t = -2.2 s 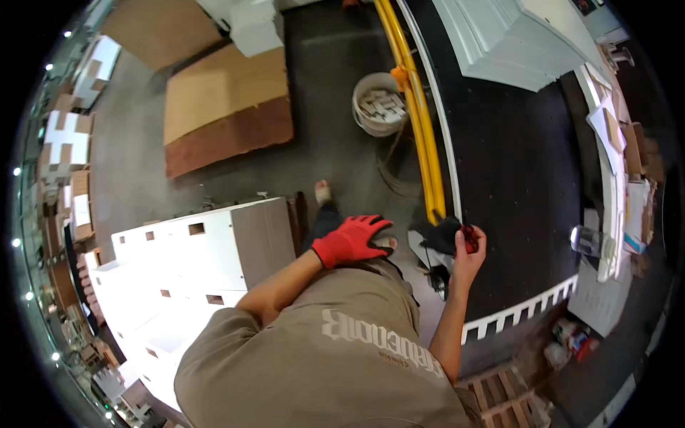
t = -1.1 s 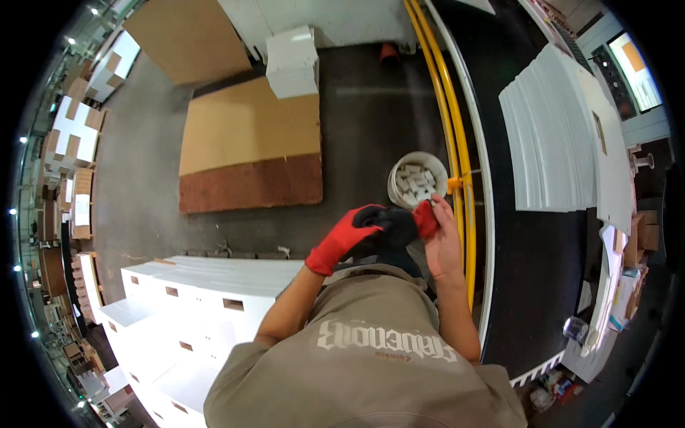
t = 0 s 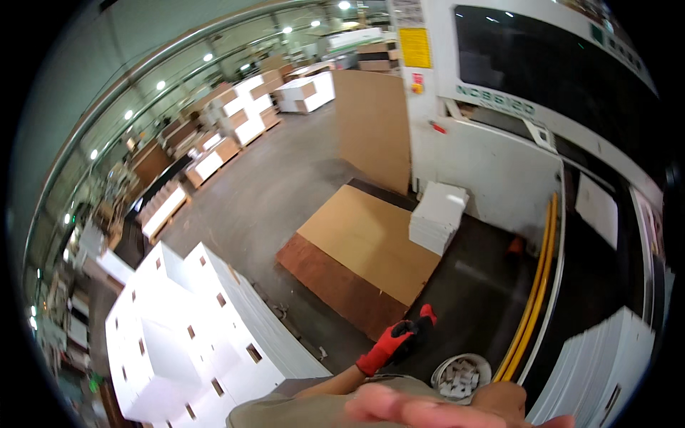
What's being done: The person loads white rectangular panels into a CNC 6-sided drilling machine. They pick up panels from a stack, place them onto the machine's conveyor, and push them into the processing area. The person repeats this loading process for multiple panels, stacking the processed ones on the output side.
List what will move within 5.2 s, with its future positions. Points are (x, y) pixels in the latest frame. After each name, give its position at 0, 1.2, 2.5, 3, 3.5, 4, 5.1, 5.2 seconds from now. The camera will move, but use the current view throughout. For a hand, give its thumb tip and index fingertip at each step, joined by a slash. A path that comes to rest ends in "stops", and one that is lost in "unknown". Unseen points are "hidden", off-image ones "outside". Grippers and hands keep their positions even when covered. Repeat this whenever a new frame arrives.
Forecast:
left hand: (412, 334)/(414, 326) (359, 345)/(357, 337) (318, 325)/(324, 312) (338, 336)/(342, 321) (349, 336)/(350, 323) (347, 332)/(346, 317) (351, 347)/(356, 336) (349, 347)/(354, 336)
right hand: outside (317, 338)/(289, 346) (302, 398)/(255, 395) (376, 288)/(374, 276) (392, 289)/(391, 279) (370, 326)/(368, 321) (334, 343)/(340, 339) (336, 338)/(344, 336)

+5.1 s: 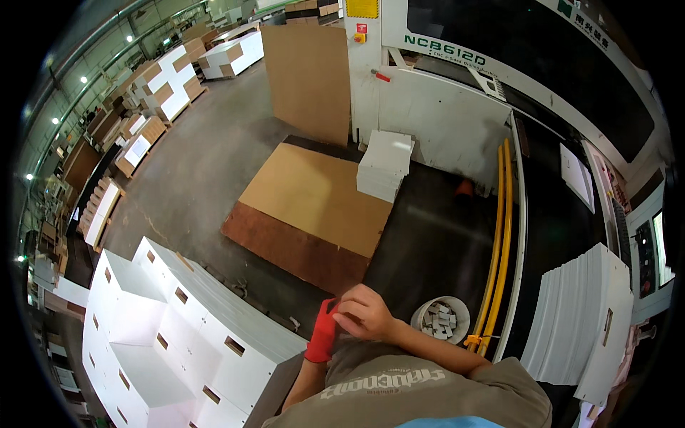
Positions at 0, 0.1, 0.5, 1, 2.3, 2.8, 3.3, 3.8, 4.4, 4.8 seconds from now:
left hand: (343, 315)/(344, 302) (340, 316)/(342, 303) (358, 314)/(355, 305) (371, 294)/(357, 279) (403, 311)/(400, 309) (400, 334)/(406, 326) (406, 315)/(411, 310) (444, 231)/(441, 225) (477, 219)/(479, 218) (496, 174)/(501, 171)
right hand: (335, 318)/(341, 312) (335, 312)/(343, 308) (357, 305)/(356, 299) (360, 262)/(353, 264) (412, 276)/(397, 280) (423, 292)/(407, 292) (427, 284)/(412, 282) (440, 220)/(448, 223) (454, 224)/(460, 222) (464, 176)/(470, 171)

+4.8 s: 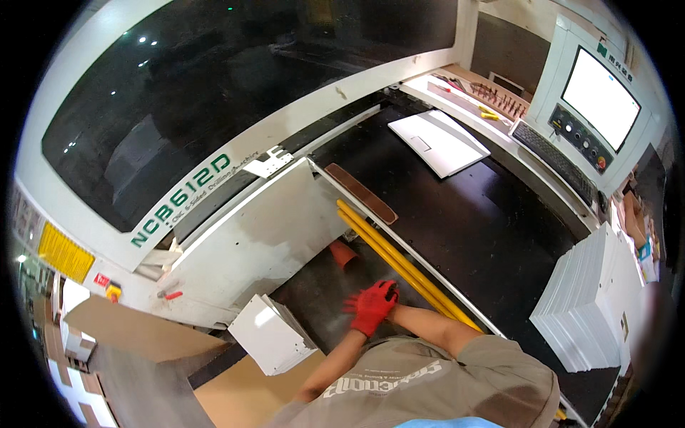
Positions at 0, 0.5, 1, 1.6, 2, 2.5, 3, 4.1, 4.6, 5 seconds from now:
white panel with rectangular cutout: (439, 142) (439, 142) (440, 142) (438, 163) (440, 159) (439, 160) (441, 156) (468, 172) (505, 231) (505, 217)
white panel with rectangular groove: hidden hidden hidden hidden hidden hidden hidden (425, 167) (401, 162) (411, 165)
left hand: (394, 297)/(392, 283) (399, 260)/(402, 236) (402, 199)/(406, 179) (383, 173)/(399, 144) (389, 168)/(391, 149) (385, 175)/(387, 160) (385, 172)/(389, 149) (412, 169)/(412, 152) (368, 158)/(363, 142) (379, 169)/(369, 153)
right hand: (357, 313)/(353, 295) (406, 200)/(427, 181) (429, 179)/(442, 166) (439, 218)/(466, 202) (449, 212)/(472, 204) (448, 220)/(467, 212) (445, 213)/(468, 200) (479, 236)/(497, 223) (518, 301)/(536, 285) (511, 257)/(530, 245)

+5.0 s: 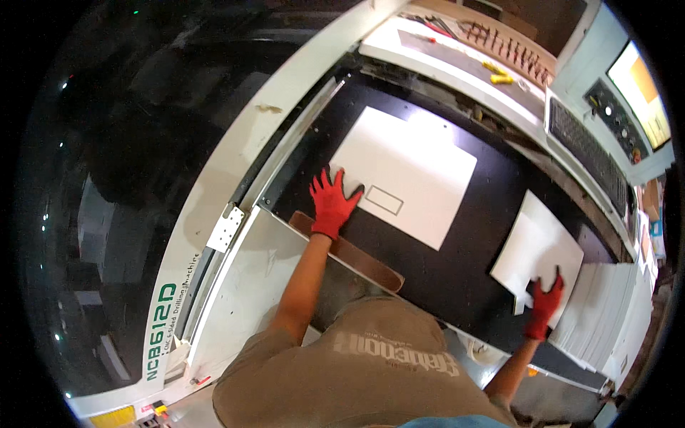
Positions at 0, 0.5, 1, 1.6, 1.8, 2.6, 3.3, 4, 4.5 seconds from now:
white panel with rectangular groove: (404, 174) (406, 183) (392, 189) (390, 189) (387, 188) (358, 179) (395, 181) (385, 168) (377, 136)
plain white panel with drilled holes: hidden (273, 369) (273, 369) (273, 369) (281, 370) (305, 363) (289, 332) (329, 201) (311, 145)
left hand: (361, 192)/(339, 170) (350, 174)/(324, 162) (322, 242)/(305, 224) (306, 333)/(285, 346) (312, 340)/(294, 357) (333, 350)/(316, 348) (291, 376)/(276, 366) (357, 206)/(336, 199) (355, 170)/(317, 168)
right hand: (535, 283)/(557, 268) (444, 242)/(461, 224) (433, 242)/(444, 227) (414, 243)/(410, 224) (401, 240)/(394, 222) (379, 257)/(373, 240) (450, 241)/(445, 213) (406, 233)/(411, 201) (387, 202)/(394, 171)

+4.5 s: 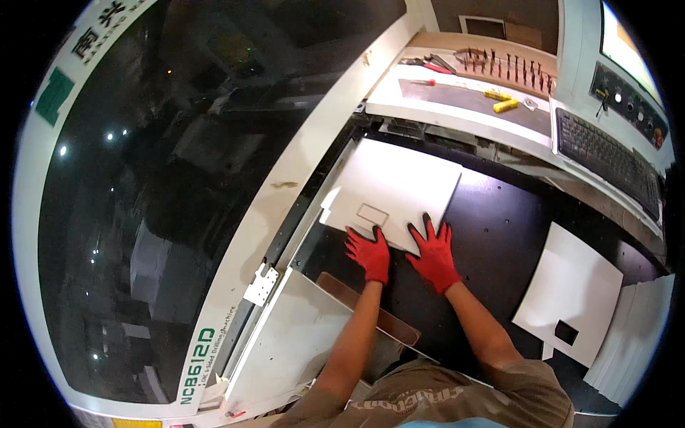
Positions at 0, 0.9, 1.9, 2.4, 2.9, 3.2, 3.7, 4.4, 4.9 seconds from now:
white panel with rectangular groove: (394, 193) (370, 154) (367, 152) (363, 157) stops
left hand: (379, 227)/(344, 229) (355, 181)/(322, 170) (377, 192)/(345, 176) unknown
right hand: (409, 256)/(411, 225) (372, 198)/(393, 166) (377, 192)/(394, 162) (381, 191)/(397, 162) (392, 180)/(401, 154) (394, 181)/(404, 155) (391, 188)/(402, 160) (391, 186)/(401, 160) (391, 213)/(400, 183)

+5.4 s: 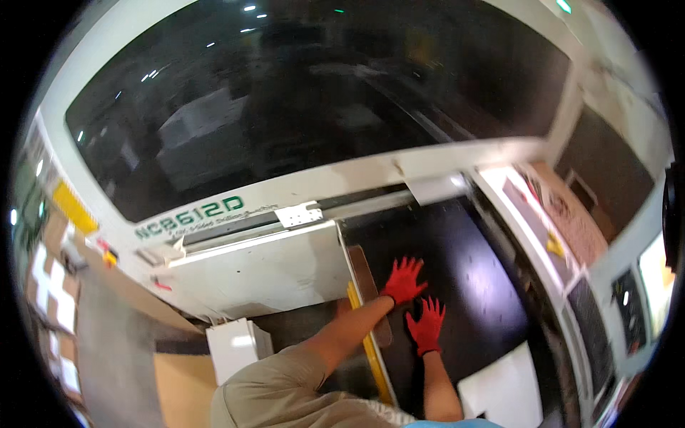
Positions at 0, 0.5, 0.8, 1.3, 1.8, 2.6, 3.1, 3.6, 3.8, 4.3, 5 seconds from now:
white panel with rectangular cutout: (503, 392) (503, 392) (500, 405) (487, 398) (536, 413) hidden hidden hidden hidden hidden hidden
left hand: (425, 284)/(421, 259) (422, 283)/(420, 261) (454, 374)/(468, 352) (471, 376)/(478, 389) (469, 378)/(483, 370) outside/(582, 424) unknown
right hand: (406, 313)/(421, 298) (456, 410)/(479, 406) (451, 423)/(474, 425) (435, 418)/(465, 424) outside unknown

